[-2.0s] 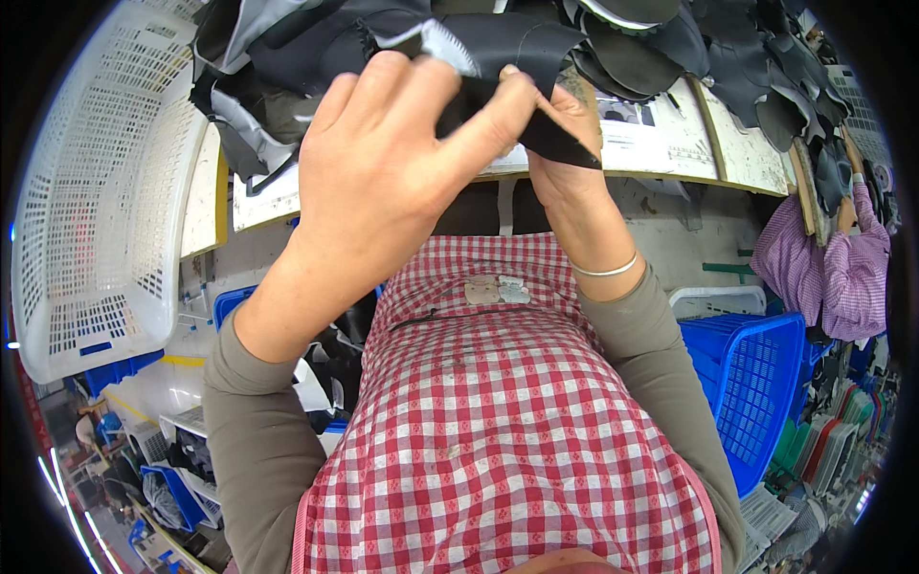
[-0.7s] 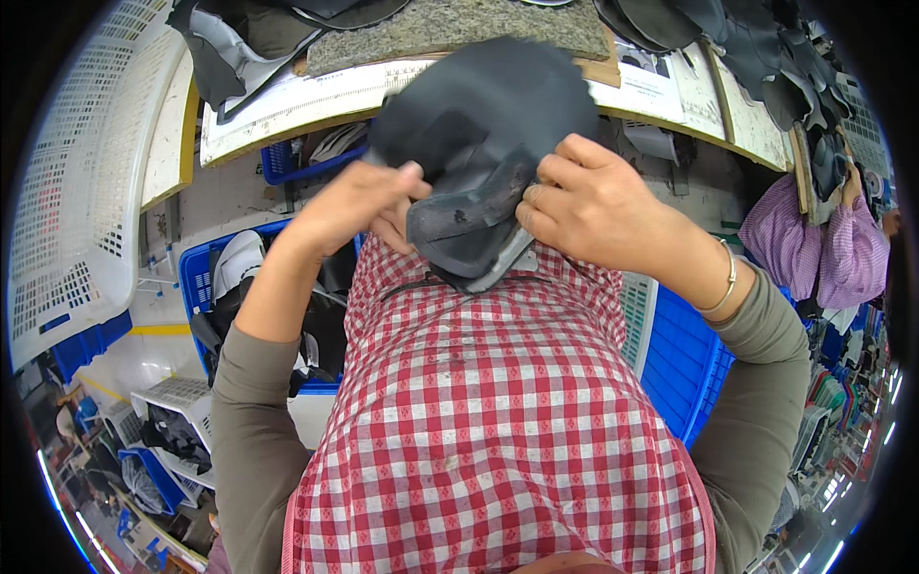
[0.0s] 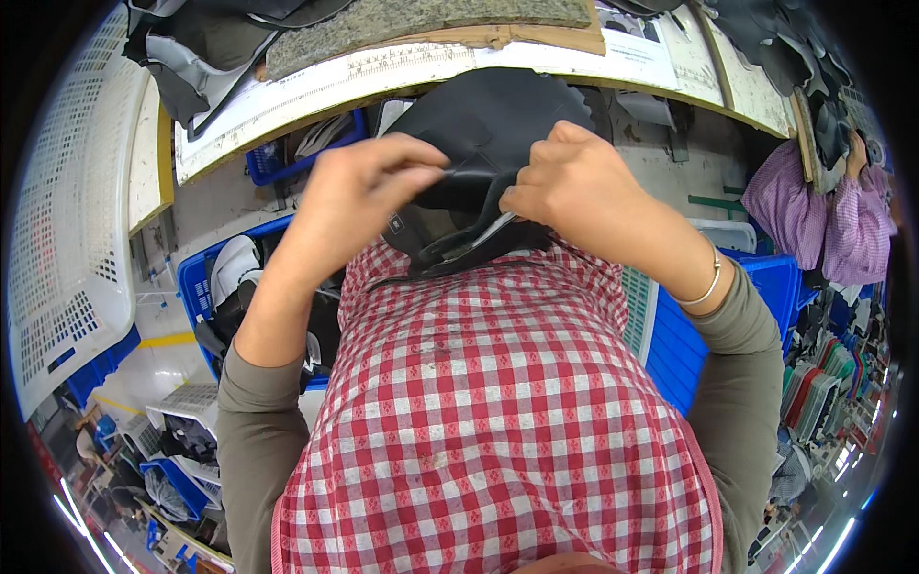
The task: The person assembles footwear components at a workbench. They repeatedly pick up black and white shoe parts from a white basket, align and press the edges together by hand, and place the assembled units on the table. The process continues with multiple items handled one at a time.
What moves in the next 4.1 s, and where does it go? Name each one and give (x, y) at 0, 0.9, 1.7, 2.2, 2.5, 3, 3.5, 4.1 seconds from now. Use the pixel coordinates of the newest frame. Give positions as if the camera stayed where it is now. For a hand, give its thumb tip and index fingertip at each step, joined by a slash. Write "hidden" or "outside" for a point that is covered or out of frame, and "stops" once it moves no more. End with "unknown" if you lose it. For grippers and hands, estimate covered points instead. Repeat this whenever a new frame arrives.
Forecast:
black leather shoe upper: (481, 165) (481, 174) (481, 174) (401, 208) (501, 222) (485, 198) stops
left hand: (432, 185)/(438, 166) (473, 224)/(496, 188) (482, 197)/(481, 194) (406, 163)/(416, 146) (471, 135)/(474, 152) (449, 160)/(467, 151) (445, 172)/(471, 163) (451, 173)/(468, 163)
right hand: (533, 211)/(531, 206) (506, 199)/(528, 195) (541, 154)/(535, 144) (412, 191)/(417, 152) (514, 223)/(528, 201) (500, 188)/(514, 179) (491, 205)/(487, 184) (477, 206)/(478, 189)

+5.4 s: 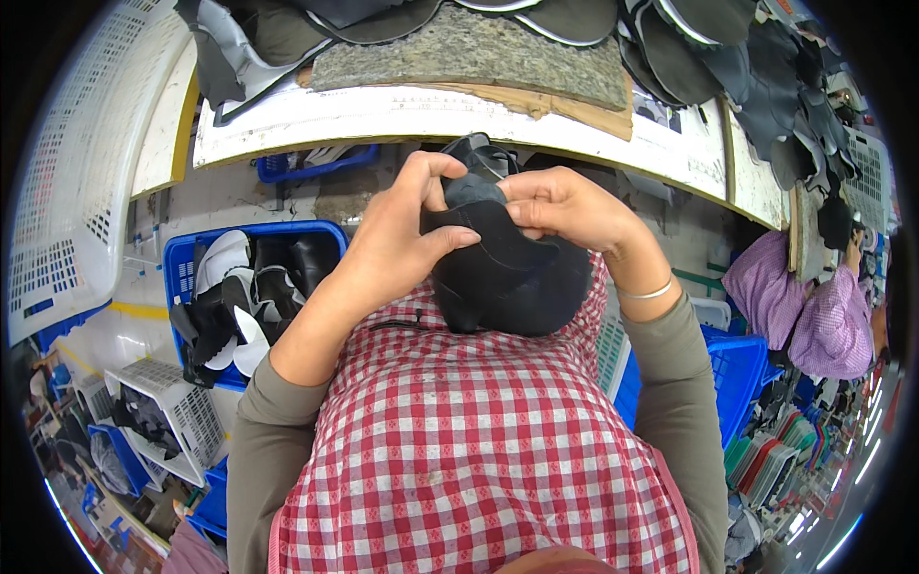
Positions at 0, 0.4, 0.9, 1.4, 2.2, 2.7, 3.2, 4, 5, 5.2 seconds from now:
black leather shoe upper: (505, 258) (502, 257) (497, 256) (499, 250) (501, 269) (503, 257) (498, 257) (470, 248) (474, 209) (481, 210)
left hand: (469, 240)/(458, 173) (466, 243)/(460, 173) (469, 241)/(459, 180) (468, 234)/(452, 206) (483, 216)/(476, 205) (466, 218)/(465, 214) (457, 207)/(455, 203) (432, 218)/(415, 216) (439, 285)/(486, 196) (420, 222)/(448, 174)
right hand: (504, 207)/(492, 219) (492, 202)/(484, 206) (500, 214)/(472, 197) (500, 215)/(473, 202) (467, 243)/(483, 242) (482, 260)/(510, 258) (484, 250)/(499, 240) (496, 260)/(514, 240) (554, 216)/(541, 184) (551, 221)/(548, 197)

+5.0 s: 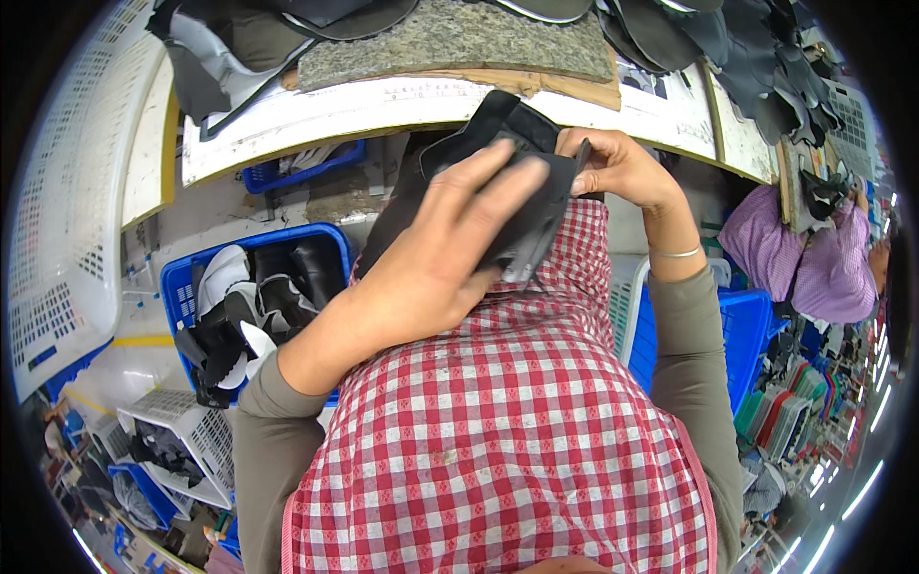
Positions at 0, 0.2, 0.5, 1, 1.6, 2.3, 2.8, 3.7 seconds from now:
black leather shoe upper: (495, 187) (503, 187) (462, 184) (481, 181) (506, 232) (518, 176) (535, 194) (525, 193)
left hand: (471, 263)/(517, 171) (446, 203)/(472, 155) (382, 138)/(378, 119) (469, 207)/(486, 181) (466, 293)/(477, 280) (526, 232)/(549, 197) (487, 191)/(486, 177) (512, 173)/(496, 156)
right hand: (569, 187)/(552, 158) (568, 192)/(563, 170) (558, 197)/(553, 176) (568, 253)/(564, 232) (585, 293)/(579, 260) (559, 238)/(558, 219) (566, 216)/(580, 195) (568, 230)/(576, 204)

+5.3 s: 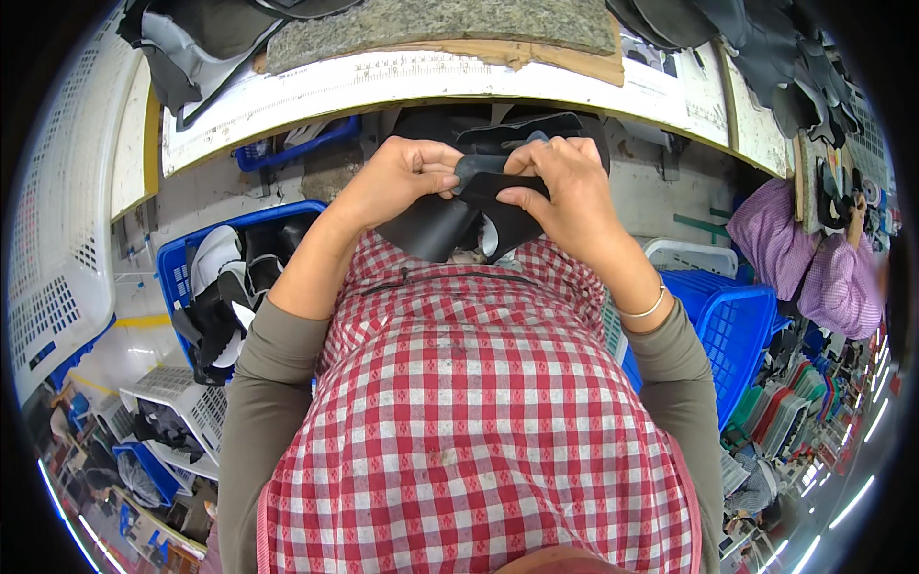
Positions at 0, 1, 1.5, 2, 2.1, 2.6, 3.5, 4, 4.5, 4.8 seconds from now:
black leather shoe upper: (474, 194) (490, 201) (499, 200) (493, 197) (495, 196) (502, 197) (518, 203) (515, 204) (497, 207) (497, 204)
left hand: (459, 180)/(474, 170) (472, 191)/(474, 180) (467, 213)/(476, 196) (496, 214)/(497, 202) (496, 212)/(498, 195) (502, 205)/(514, 164) (492, 179)/(505, 155) (508, 191)/(518, 158) (528, 151)/(516, 163) (518, 153)/(511, 166)
right hand: (506, 197)/(519, 171) (506, 180)/(523, 151) (539, 201)/(555, 158) (535, 200)/(549, 170) (540, 188)/(554, 166) (546, 182)/(563, 159) (528, 189)/(548, 188) (520, 192)/(544, 183) (509, 197)/(535, 171) (507, 194)/(531, 171)

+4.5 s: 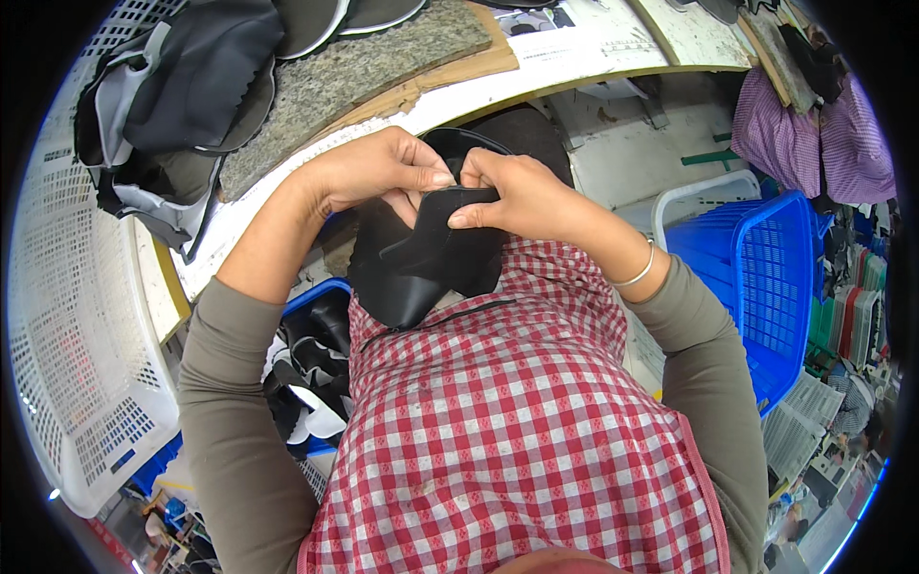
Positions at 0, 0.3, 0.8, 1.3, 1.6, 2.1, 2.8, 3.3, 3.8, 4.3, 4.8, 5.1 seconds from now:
black leather shoe upper: (431, 244) (430, 245) (436, 248) (437, 236) (434, 236) (448, 224) (332, 47) (65, 263) (96, 253) stops
black leather shoe upper: (201, 75) (201, 75) (201, 75) (201, 75) (201, 75) (201, 75) (201, 75) (201, 75) (254, 51) (339, 62) (303, 73) (295, 92)
left hand: (446, 179)/(446, 193) (443, 184)/(445, 198) (446, 181)/(435, 198) (450, 222)/(439, 207) (469, 232)/(457, 207) (473, 232)/(466, 217) (342, 190)/(292, 102) (73, 331)/(52, 324) (209, 73)/(187, 54) (285, 172)/(306, 143) (281, 159)/(274, 130) (230, 164)/(214, 141)
right hand: (453, 226)/(474, 190) (449, 225)/(469, 192) (447, 232)/(470, 203) (465, 224)/(467, 199) (491, 222)/(483, 194) (502, 236)/(496, 209) (321, 113)/(335, 112) (366, 181)/(362, 184) (357, 223)/(348, 212) (394, 114)/(398, 67) (419, 89)/(414, 113) (454, 101)/(434, 120)

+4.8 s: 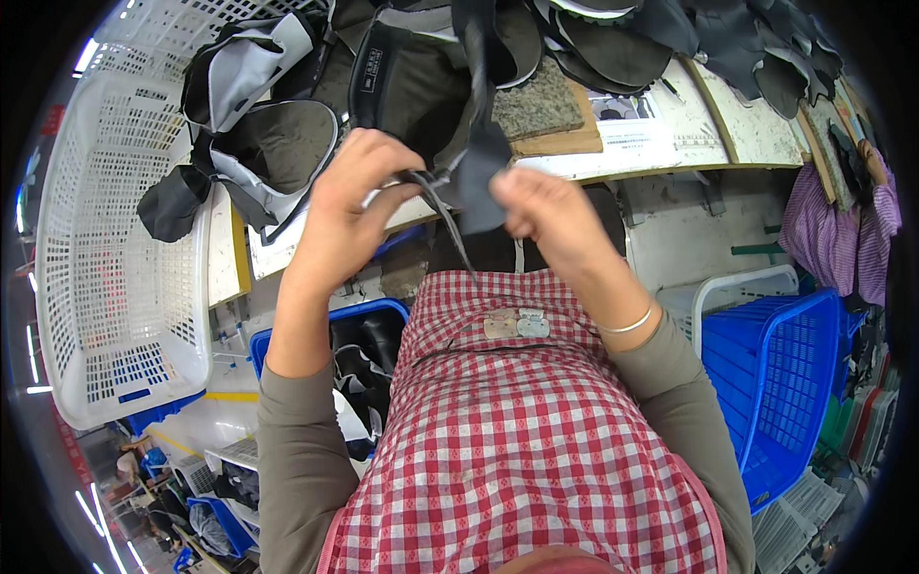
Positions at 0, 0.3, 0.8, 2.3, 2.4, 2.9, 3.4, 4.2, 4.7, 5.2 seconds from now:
black leather shoe upper: (428, 115) (421, 131) (422, 114) (464, 148) (474, 143) (465, 158) (462, 157) (450, 97) (437, 120) (435, 151)
left hand: (400, 187)/(404, 162) (358, 177)/(352, 154) (381, 188)/(396, 169) (437, 241)/(437, 213) (438, 232)/(445, 208) (434, 247)/(431, 220) (419, 238)/(428, 214) (492, 164)/(520, 136) (435, 194)/(436, 178) (406, 192)/(423, 186)
right hand: (525, 160)/(517, 179) (545, 171)/(525, 183) (543, 141)/(470, 167) (519, 184)/(504, 168) (520, 189)/(510, 174) (520, 206)/(498, 193) (523, 231)/(503, 211) (549, 107)/(529, 108) (477, 139)/(473, 136) (478, 155)/(474, 148)

